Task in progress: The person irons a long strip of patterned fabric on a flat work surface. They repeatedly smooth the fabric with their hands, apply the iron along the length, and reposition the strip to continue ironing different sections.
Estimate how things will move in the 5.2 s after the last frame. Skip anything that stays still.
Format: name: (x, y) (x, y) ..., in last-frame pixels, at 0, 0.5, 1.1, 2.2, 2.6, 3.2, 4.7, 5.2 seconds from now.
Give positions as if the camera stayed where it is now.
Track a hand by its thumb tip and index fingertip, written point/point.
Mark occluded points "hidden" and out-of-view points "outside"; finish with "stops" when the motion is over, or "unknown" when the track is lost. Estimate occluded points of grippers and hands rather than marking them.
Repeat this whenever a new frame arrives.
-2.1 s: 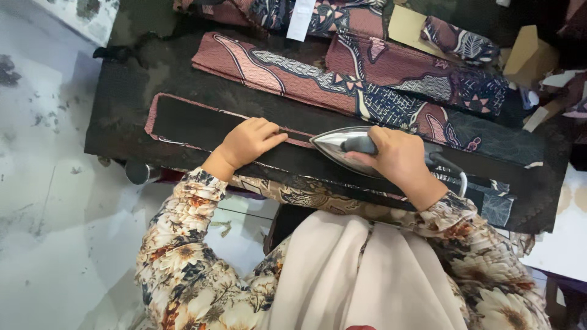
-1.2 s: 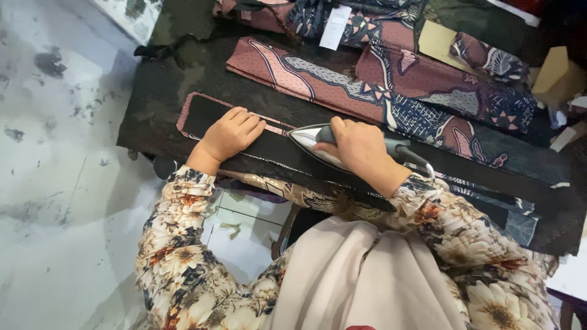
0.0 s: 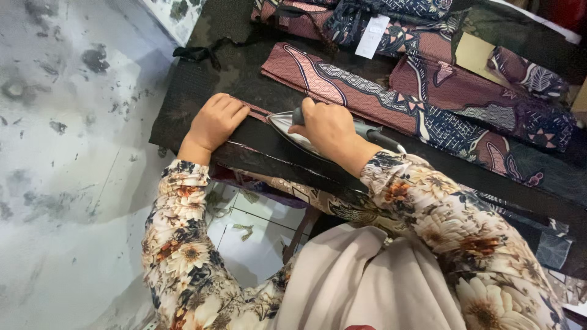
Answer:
grey electric iron: (316, 132) (299, 127) (279, 122) (558, 268) outside outside stops
long black-backed batik strip: (353, 172) (345, 176) (327, 178) (332, 170) (385, 177) (400, 191) (474, 122) (436, 129)
left hand: (240, 116)/(247, 109) (228, 114)/(235, 106) (213, 110)/(219, 109) (232, 101)/(218, 81) (441, 173)/(441, 170) (481, 202)/(482, 197) (295, 52)/(296, 42) (297, 71)/(288, 44)
right hand: (289, 132)/(313, 117) (273, 126)/(295, 108) (251, 124)/(270, 105) (484, 222)/(487, 210) outside outside outside outside

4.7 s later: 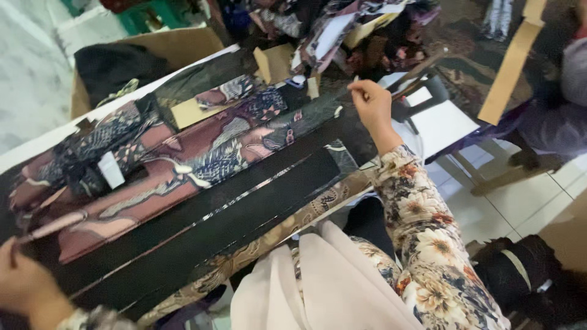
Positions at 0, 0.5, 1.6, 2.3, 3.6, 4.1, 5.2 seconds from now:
long black-backed batik strip: (202, 165) (205, 181) (215, 180) hidden hidden hidden hidden
long black-backed batik strip: (211, 234) (211, 234) (211, 234) (228, 229) (244, 233) (246, 212) (271, 184)
left hand: (16, 272)/(13, 263) (61, 261)/(23, 261) (91, 245)/(64, 245) (319, 164)/(318, 157) outside (87, 277)/(75, 279) (342, 148)/(342, 131)
right hand: (355, 92)/(353, 88) (336, 113)/(336, 109) (332, 133)/(334, 129) (348, 146)/(344, 139) (378, 160)/(378, 159) (370, 126)/(367, 122) (393, 117)/(382, 112)

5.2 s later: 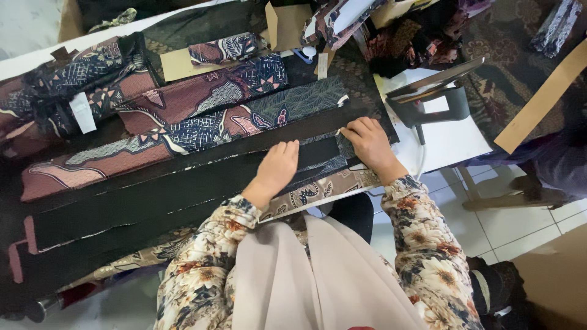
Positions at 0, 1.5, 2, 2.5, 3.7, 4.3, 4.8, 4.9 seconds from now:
grey electric iron: (433, 94) (343, 132) (319, 139) (281, 153) (242, 179) (212, 197) (215, 195) (210, 198)
long black-backed batik strip: (197, 188) (203, 188) (193, 190) (194, 193) (191, 203) (214, 209) (190, 208) (187, 211)
left hand: (294, 158)/(297, 139) (257, 157)/(262, 147) (231, 173)/(237, 160) (191, 184)/(201, 169) (155, 207)/(158, 197) (36, 266)/outside (128, 221)/(124, 209) (120, 230)/(122, 219)
right hand: (354, 138)/(342, 130) (318, 133)/(336, 124) (297, 139)/(316, 132) (264, 162)/(274, 144) (229, 184)/(249, 165) (200, 207)/(217, 188) (204, 201)/(223, 180) (201, 204)/(219, 184)

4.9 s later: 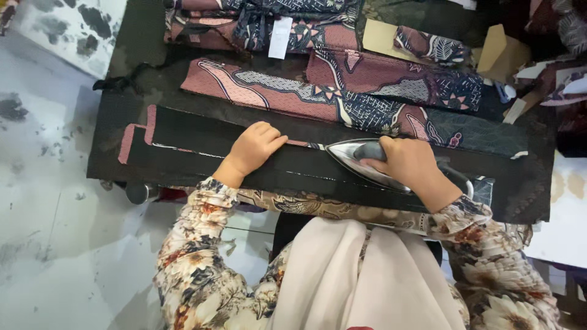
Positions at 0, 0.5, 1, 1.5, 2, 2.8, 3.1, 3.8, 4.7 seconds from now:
grey electric iron: (376, 162) (260, 163) (155, 155) (165, 134) (148, 130) (103, 141) (116, 127) (121, 126) (488, 241)
long black-backed batik strip: (310, 159) (270, 167) (246, 171) (260, 165) (261, 165) (251, 162) (244, 164) (269, 172) (269, 172)
left hand: (278, 144)/(286, 136) (224, 152)/(232, 141) (158, 145)/(164, 134) (132, 133)/(142, 123) (116, 128)/(124, 122) (99, 121)/(100, 122) (99, 126)/(101, 123) (77, 112)/(64, 96) (117, 114)/(92, 99)
right hand: (361, 163)/(388, 154) (279, 159)/(305, 148) (208, 150)/(232, 136) (177, 137)/(199, 122) (166, 135)/(189, 120) (156, 136)/(179, 118) (145, 133)/(165, 115) (121, 127)/(141, 110) (450, 207)/(455, 193)

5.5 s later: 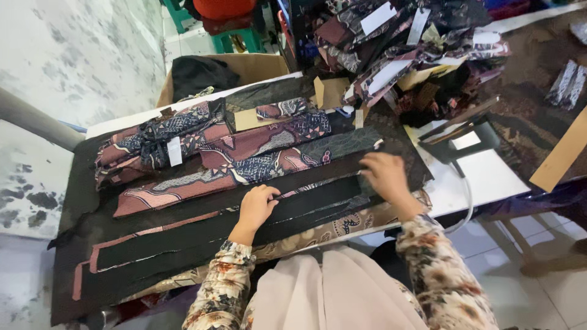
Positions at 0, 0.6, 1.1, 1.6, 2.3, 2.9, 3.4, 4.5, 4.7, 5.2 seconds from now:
long black-backed batik strip: (234, 225) (233, 223) (259, 130) (279, 202) (308, 197) (285, 199) (250, 158) (260, 153) stops
long black-backed batik strip: (216, 252) (239, 236) (259, 139) (253, 183) (229, 169) (229, 169) (229, 169) (240, 169) (238, 180) (255, 189)
left hand: (277, 203)/(276, 196) (92, 289)/(92, 291) (101, 172)/(96, 167) (140, 229)/(114, 218) (176, 195)/(178, 187) (108, 226)/(104, 213) (121, 178)/(78, 166) (200, 228)/(190, 209) (189, 247)/(185, 227) (146, 214)/(133, 204)
right hand: (365, 174)/(364, 163) (357, 162)/(353, 158) (400, 89)/(398, 88) (418, 152)/(418, 148) (445, 163)/(443, 161) (465, 156)/(461, 159) (377, 113)/(378, 110) (376, 175)/(368, 167) (408, 150)/(404, 148) (403, 152)/(403, 148)

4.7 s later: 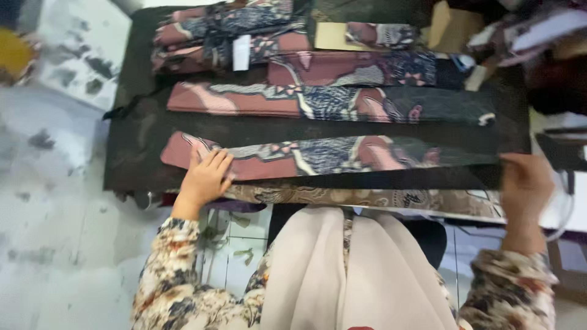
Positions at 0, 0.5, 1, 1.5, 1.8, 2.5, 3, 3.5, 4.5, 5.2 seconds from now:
grey electric iron: (564, 151) (564, 151) (564, 151) (564, 151) (564, 151) (564, 151) (564, 151) (564, 151) (545, 166) (514, 160)
long black-backed batik strip: (326, 156) (337, 169) (367, 146) (405, 151) (414, 178) (358, 164) (394, 143) (394, 141) (396, 145) (379, 143)
left hand: (228, 179)/(229, 157) (194, 130)/(183, 115) (454, 152)/(461, 141) (422, 154)/(430, 148) (240, 153)/(238, 149) (371, 133)/(366, 128) (447, 155)/(460, 145) (460, 162)/(497, 152) (449, 174)/(475, 158) (387, 153)/(403, 144)
right hand: (508, 169)/(505, 166) (497, 166)/(497, 161) (496, 158)/(498, 152) (521, 169)/(521, 163) (559, 207)/(561, 205) (506, 158)/(504, 155) (525, 164)/(520, 155) (533, 168)/(528, 157) (539, 150)/(569, 156) (497, 163)/(535, 152)

